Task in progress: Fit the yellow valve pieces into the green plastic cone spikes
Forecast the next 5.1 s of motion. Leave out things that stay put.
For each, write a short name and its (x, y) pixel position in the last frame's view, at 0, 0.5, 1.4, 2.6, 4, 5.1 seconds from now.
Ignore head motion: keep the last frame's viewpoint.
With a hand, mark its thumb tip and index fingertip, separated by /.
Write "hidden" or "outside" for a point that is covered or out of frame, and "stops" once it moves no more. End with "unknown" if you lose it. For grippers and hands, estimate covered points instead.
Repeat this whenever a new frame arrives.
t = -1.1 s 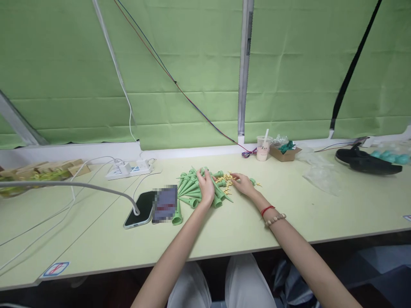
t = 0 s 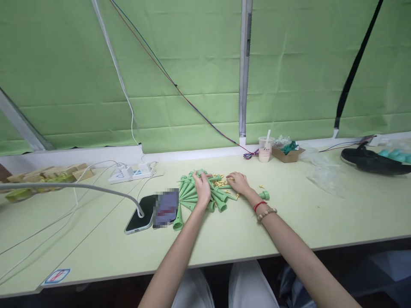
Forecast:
green plastic cone spike: (263, 195) (263, 195) (262, 184) hidden (256, 194) (256, 194)
left hand: (203, 172)/(201, 171) (210, 174)/(206, 169) (218, 201)/(221, 194) (217, 200)/(218, 190) (216, 202)/(209, 190) (218, 202)/(214, 194)
right hand: (228, 179)/(227, 179) (225, 182)/(224, 183) (253, 198)/(249, 181) (221, 179)/(216, 175) (209, 187)/(207, 177) unknown

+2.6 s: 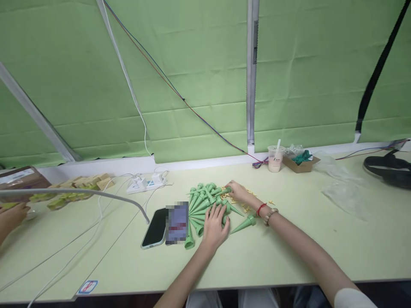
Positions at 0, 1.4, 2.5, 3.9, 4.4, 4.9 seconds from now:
left hand: (227, 217)/(228, 206) (226, 218)/(219, 205) (228, 218)/(223, 209) (231, 220)/(227, 210) (225, 213)/(217, 202) (223, 213)/(216, 204)
right hand: (230, 192)/(225, 188) (219, 199)/(216, 188) unknown

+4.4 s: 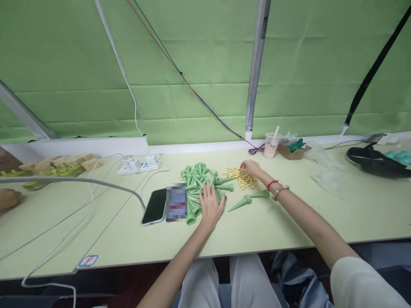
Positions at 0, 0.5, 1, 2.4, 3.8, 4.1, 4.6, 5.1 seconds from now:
green plastic cone spike: (241, 203) (241, 203) (241, 203) (241, 203) (242, 196) (243, 195) (236, 184) (226, 181)
left hand: (222, 193)/(214, 184) (221, 193)/(214, 185) (224, 161)/(221, 160) (235, 188)/(234, 185) (247, 198)/(246, 191) (249, 199)/(247, 193) (237, 187)/(236, 177) (226, 174)/(222, 171)
right hand: (240, 170)/(241, 169) (254, 172)/(251, 171) (262, 173)/(263, 177) (253, 177)/(253, 181) (247, 160)/(243, 159) (246, 164)/(244, 166) (250, 174)/(247, 169) (253, 174)/(251, 173)

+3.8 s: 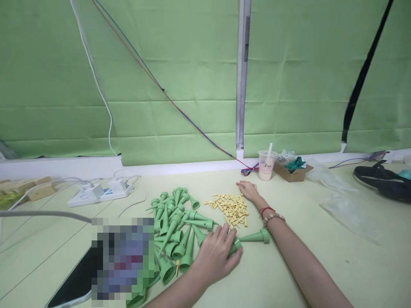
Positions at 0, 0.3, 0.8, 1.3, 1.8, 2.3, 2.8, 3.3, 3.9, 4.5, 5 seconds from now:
green plastic cone spike: (232, 246) (234, 245) (220, 228) (205, 222) (237, 255) (235, 280) outside outside outside outside (231, 266)
left hand: (241, 250)/(239, 235) (243, 251)/(241, 239) (223, 232)/(222, 215) (205, 212)/(204, 205) (244, 247)/(248, 246) (250, 261)/(258, 261) outside outside outside outside (232, 232)/(237, 267)
right hand: (242, 185)/(238, 184) (242, 190)/(239, 193) (246, 205)/(242, 198) (249, 205)/(247, 204) (237, 220)/(235, 208) (237, 215)/(236, 211) (177, 299)/(180, 271) (189, 240)/(195, 238) (166, 233)/(168, 222) (194, 204)/(200, 205) (235, 214)/(234, 208)

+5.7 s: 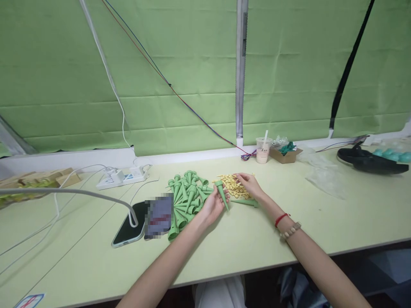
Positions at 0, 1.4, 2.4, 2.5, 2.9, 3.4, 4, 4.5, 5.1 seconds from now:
green plastic cone spike: (222, 193) (221, 190) (218, 185) (218, 186) (222, 186) (220, 189) (218, 195) (214, 196) (213, 197)
small yellow valve piece: hidden hidden (237, 174) (238, 173) (238, 173) (231, 181) (227, 184) (224, 189) (219, 196)
left hand: (216, 185)/(224, 185) (222, 186)/(225, 185) (224, 186)/(223, 182) (224, 186)/(224, 183) (228, 188)/(219, 181) (232, 191)/(216, 181) (218, 182)/(219, 181) (208, 180)/(219, 182) (207, 185)/(221, 184)
right hand: (235, 175)/(232, 176) (235, 175)/(231, 176) (237, 173)/(233, 170) (238, 172)/(235, 169) (237, 172)/(236, 171) (230, 177)/(229, 181) (227, 185)/(224, 183) (223, 191)/(222, 189) (220, 196)/(220, 197)

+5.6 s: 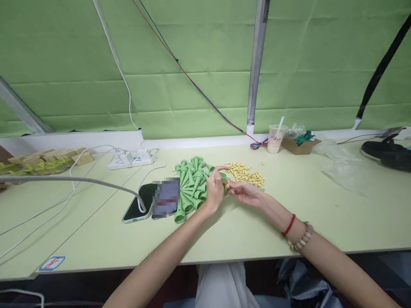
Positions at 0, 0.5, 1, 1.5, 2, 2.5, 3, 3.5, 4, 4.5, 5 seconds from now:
left hand: (220, 169)/(229, 170) (214, 167)/(226, 172) (216, 167)/(229, 172) (218, 168)/(222, 185) (218, 168)/(229, 172) (218, 167)/(231, 173) (219, 169)/(232, 173) (221, 167)/(232, 173) (217, 170)/(229, 176) stops
right hand: (226, 184)/(226, 184) (225, 182)/(223, 183) (226, 177)/(230, 185) (228, 182)/(225, 178) (225, 175)/(235, 189) (227, 175)/(231, 192) (227, 182)/(230, 192) (225, 177)/(233, 190) (225, 185)/(229, 191) (225, 182)/(236, 192) (226, 179)/(232, 195)

